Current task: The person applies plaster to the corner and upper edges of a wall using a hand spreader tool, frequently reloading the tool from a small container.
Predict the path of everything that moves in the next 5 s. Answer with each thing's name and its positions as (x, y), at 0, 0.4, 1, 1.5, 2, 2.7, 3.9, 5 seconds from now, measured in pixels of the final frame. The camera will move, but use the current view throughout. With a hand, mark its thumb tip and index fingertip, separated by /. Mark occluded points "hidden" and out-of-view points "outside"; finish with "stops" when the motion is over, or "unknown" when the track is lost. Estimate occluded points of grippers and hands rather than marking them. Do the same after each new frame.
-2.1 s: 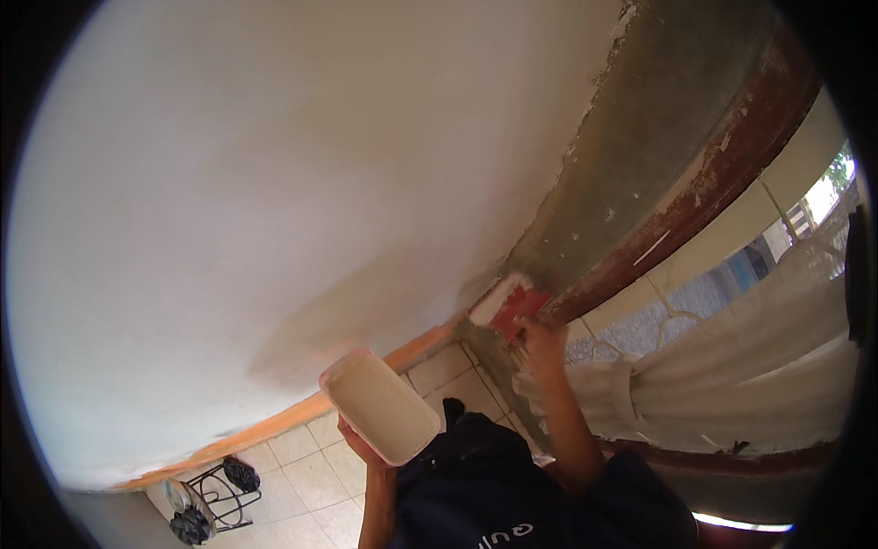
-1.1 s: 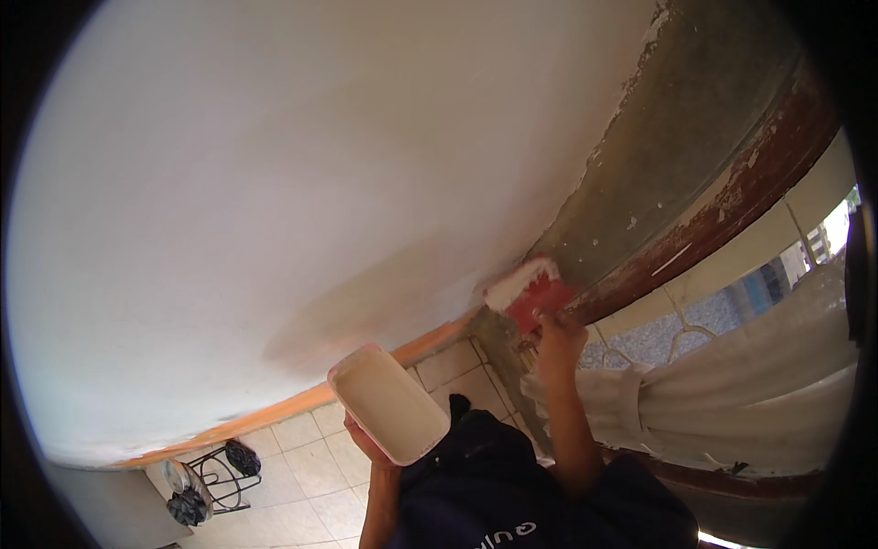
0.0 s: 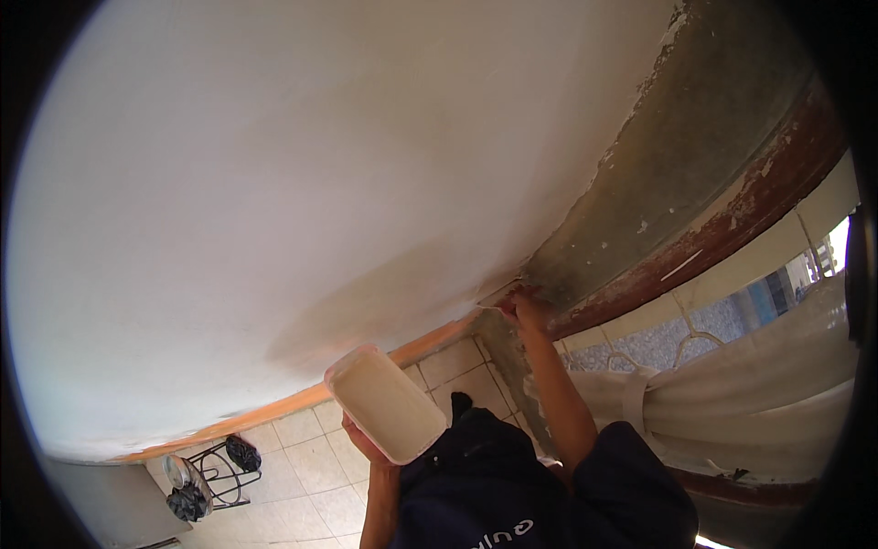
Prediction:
pink rectangular plaster container: (386, 405) (384, 400) (394, 401) (417, 407) (411, 409) (423, 409) (394, 424) (387, 421)
red plaster spreader: (502, 299) (504, 282) (532, 310) (447, 360) (487, 353) (455, 330) (489, 361) (455, 398)
left hand: (347, 407)/(366, 387) (346, 404)/(363, 384) (358, 398)/(377, 385) (381, 388)/(408, 371) (370, 404)/(394, 382) (371, 396)/(402, 373) (342, 417)/(368, 393) (342, 414)/(367, 391)
right hand: (515, 292)/(513, 294) (517, 275)/(515, 277) (545, 326)/(546, 317) (477, 366)/(479, 360) (517, 357)/(522, 345) (476, 303)/(461, 279) (510, 352)/(511, 343) (503, 410)/(485, 406)

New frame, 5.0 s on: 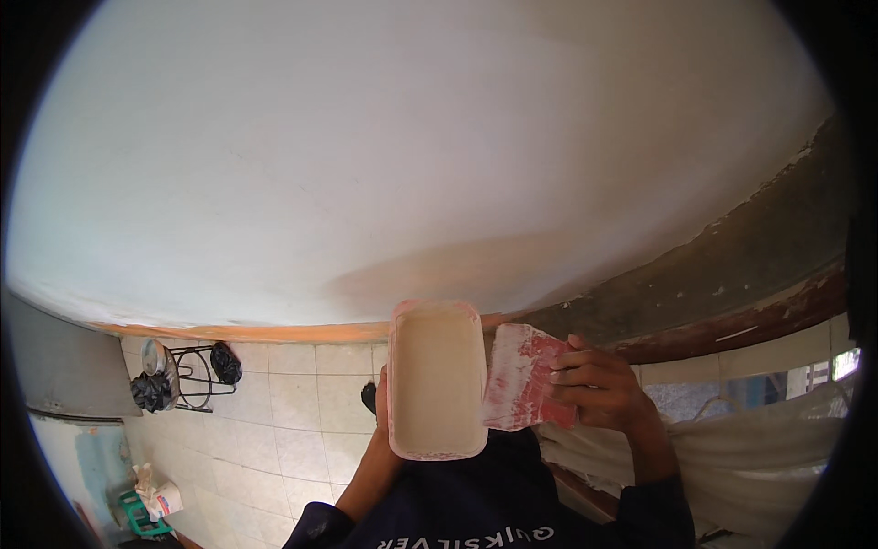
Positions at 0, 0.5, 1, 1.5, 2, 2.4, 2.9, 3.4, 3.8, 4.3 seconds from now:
pink rectangular plaster container: (438, 380) (450, 381) (472, 393) (473, 390) (475, 383) (474, 380) (471, 376) (442, 375) stops
red plaster spreader: (532, 377) (577, 303) (535, 312) (529, 368) (528, 393) (529, 403) (526, 400) (560, 353) (572, 330) (576, 322)
left hand: (394, 359)/(428, 345) (400, 349)/(438, 338) (420, 362)/(456, 351) (427, 358)/(462, 349) (434, 354)/(469, 347) (433, 356)/(466, 348) (432, 353)/(466, 344) (401, 360)/(426, 347) (407, 359)/(428, 349) (410, 362)/(430, 352)
right hand: (566, 402)/(560, 392) (611, 307)/(614, 283) (550, 295)/(535, 276) (532, 348)/(518, 331) (528, 370)/(511, 358) (526, 370)/(517, 363) (532, 366)/(526, 359) (575, 369)/(572, 356) (580, 344)/(581, 339) (581, 334)/(582, 332)

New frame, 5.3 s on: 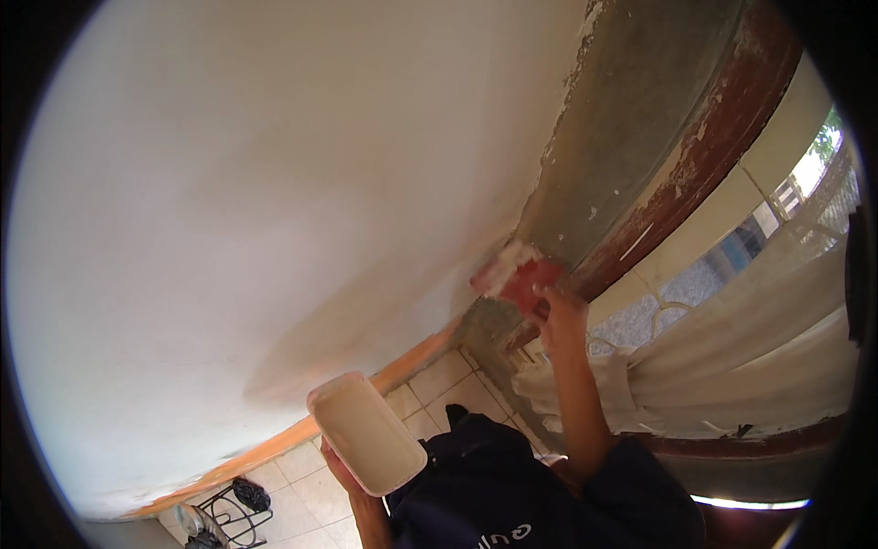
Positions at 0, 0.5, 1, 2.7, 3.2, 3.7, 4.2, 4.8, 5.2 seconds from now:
pink rectangular plaster container: (368, 434) (364, 447) (372, 447) (394, 423) (399, 422) (387, 422) (389, 419) stops
red plaster spreader: (520, 277) (486, 296) (503, 253) (442, 381) (403, 398) (403, 417) (421, 402) (441, 387) (463, 360)
left hand: (326, 432)/(345, 419) (327, 449)/(340, 435) (332, 449)/(352, 431) (350, 416)/(369, 394) (348, 426)/(371, 396) (345, 418)/(366, 391) (347, 417)/(367, 393) (343, 409)/(372, 379) (344, 415)/(364, 394)
right hand: (539, 290)/(539, 284) (500, 292)/(501, 287) (519, 253)/(515, 248) (476, 372)/(472, 372) (411, 398)/(412, 392) (435, 422)/(436, 411) (456, 409)/(462, 402) (470, 395)/(463, 382) (484, 374)/(479, 366)

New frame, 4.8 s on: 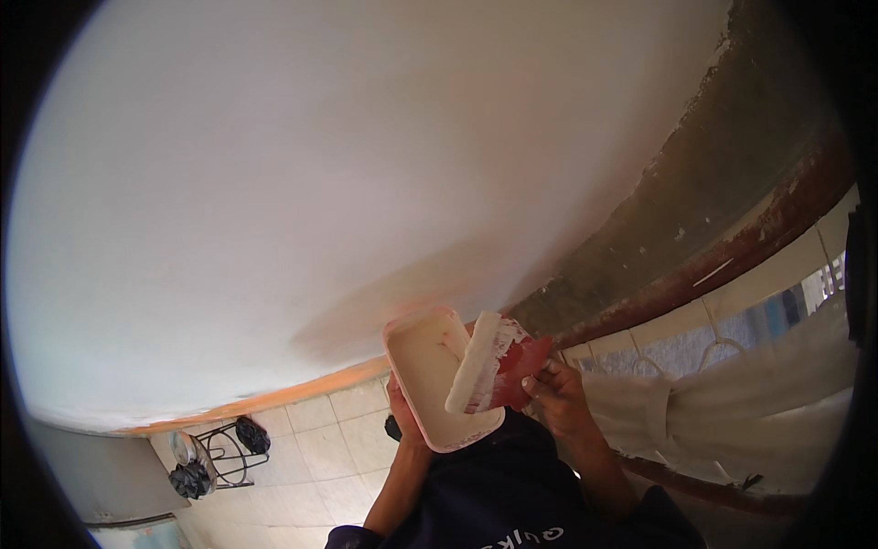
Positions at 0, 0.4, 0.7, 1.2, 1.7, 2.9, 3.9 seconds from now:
pink rectangular plaster container: (438, 380) (434, 383) (427, 386) (417, 390) (418, 387) (416, 397) (415, 396)
red plaster spreader: (499, 366) (523, 346) (548, 321) (543, 308) (547, 295) (555, 315) (583, 252)
left hand: (397, 368)/(434, 344) (391, 376)/(417, 359) unknown
right hand: (525, 380)/(521, 366) (541, 364)/(536, 355) (558, 335)/(558, 331) (552, 320)/(552, 319) (555, 295)/(553, 291) (563, 318)/(561, 323) (598, 253)/(597, 247)

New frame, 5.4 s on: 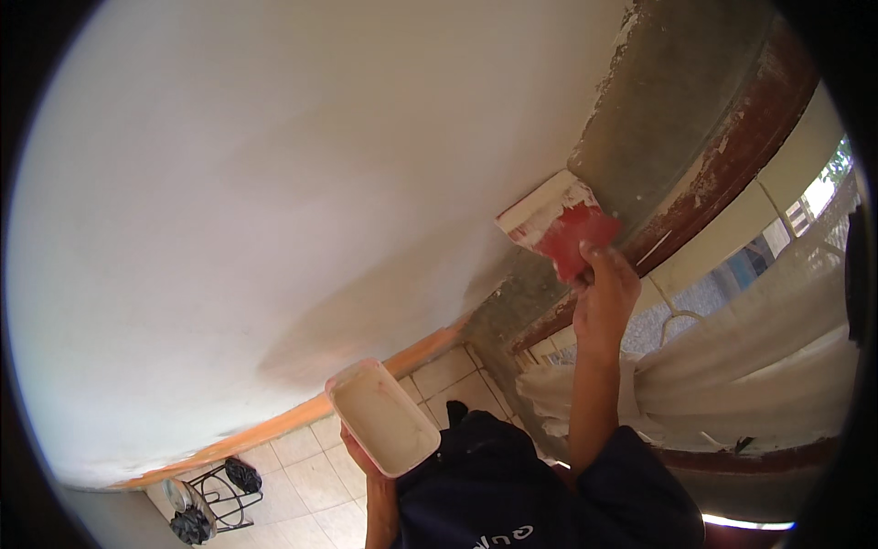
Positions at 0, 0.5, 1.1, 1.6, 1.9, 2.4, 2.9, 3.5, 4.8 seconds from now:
pink rectangular plaster container: (383, 417) (375, 419) (381, 415) (381, 415) (379, 416) (378, 415) (375, 418) (379, 416) (402, 398)
red plaster spreader: (560, 226) (498, 295) (555, 227) (515, 294) (503, 284) (561, 215) (503, 309) (493, 285) (460, 352)
left hand: (346, 416)/(363, 398) (339, 427)/(352, 407) (342, 417)/(358, 399) (346, 417)/(359, 404) (347, 415)/(361, 405) (344, 416)/(358, 403) (342, 421)/(357, 403) (344, 420)/(360, 401) (356, 399)/(383, 372)
right hand: (582, 247)/(583, 242) (509, 292)/(506, 293) (584, 252)/(582, 249) (522, 293)/(520, 300) (517, 280)/(510, 286) (588, 224)/(586, 223) (518, 303)/(514, 310) (506, 276)/(500, 280) (493, 354)/(486, 345)

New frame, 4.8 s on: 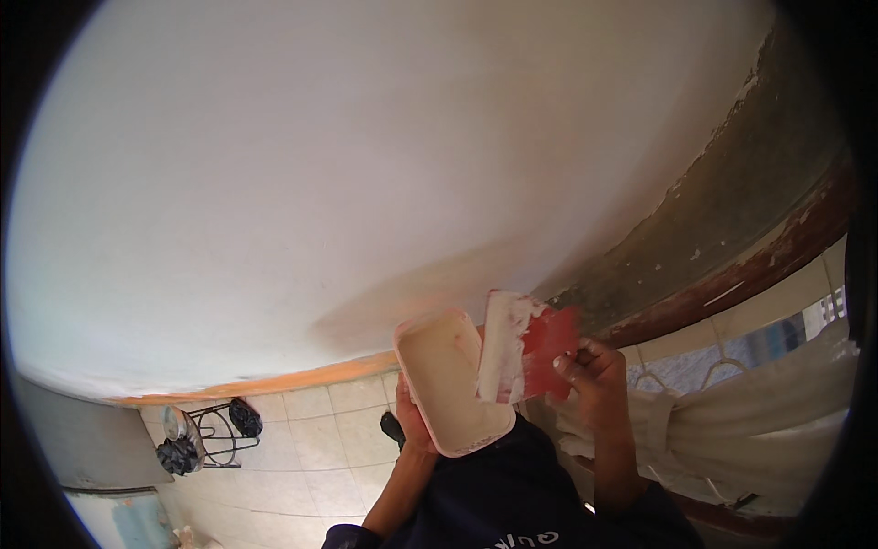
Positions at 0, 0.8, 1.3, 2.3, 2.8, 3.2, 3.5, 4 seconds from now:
pink rectangular plaster container: (450, 383) (426, 397) (421, 393) (423, 395) (448, 382) (452, 384) (453, 387) (454, 392)
red plaster spreader: (528, 350) (598, 289) (588, 285) (591, 317) (511, 370) (491, 352) (477, 356) (465, 379)
left hand: (403, 375)/(438, 352) (385, 392)/(410, 371) (379, 389)/(401, 373) (380, 389)/(406, 368) (401, 373)/(438, 350) (405, 381)/(439, 358) unknown
right hand: (560, 359)/(555, 348) (609, 304)/(605, 310) (598, 292)/(594, 294) (626, 341)/(623, 338) (541, 375)/(543, 365) (507, 367)/(515, 365) (493, 367)/(494, 359) (484, 386)/(486, 377)

